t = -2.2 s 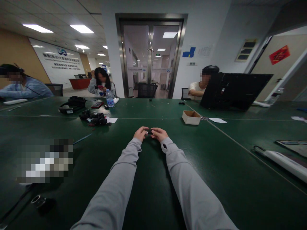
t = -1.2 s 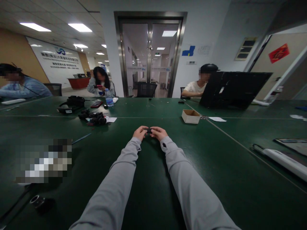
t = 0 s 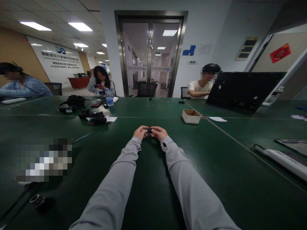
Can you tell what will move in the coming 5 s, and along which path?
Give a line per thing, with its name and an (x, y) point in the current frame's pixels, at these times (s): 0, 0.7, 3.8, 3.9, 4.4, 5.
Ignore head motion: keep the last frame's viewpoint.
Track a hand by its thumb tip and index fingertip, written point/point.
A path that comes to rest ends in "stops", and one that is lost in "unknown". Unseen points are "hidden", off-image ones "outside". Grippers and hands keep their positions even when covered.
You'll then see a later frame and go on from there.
small black connector with metal end: (37, 201) (37, 201) (145, 132) (145, 132) (145, 132) (142, 128)

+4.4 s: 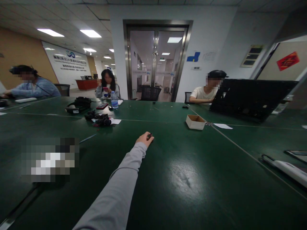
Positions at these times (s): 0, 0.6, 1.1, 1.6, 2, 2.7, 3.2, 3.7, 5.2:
left hand: (154, 138)/(151, 136) (151, 131)/(150, 131) (152, 130)/(151, 129) (151, 130)/(150, 130) (150, 130)/(149, 134) (147, 129)/(147, 136) stops

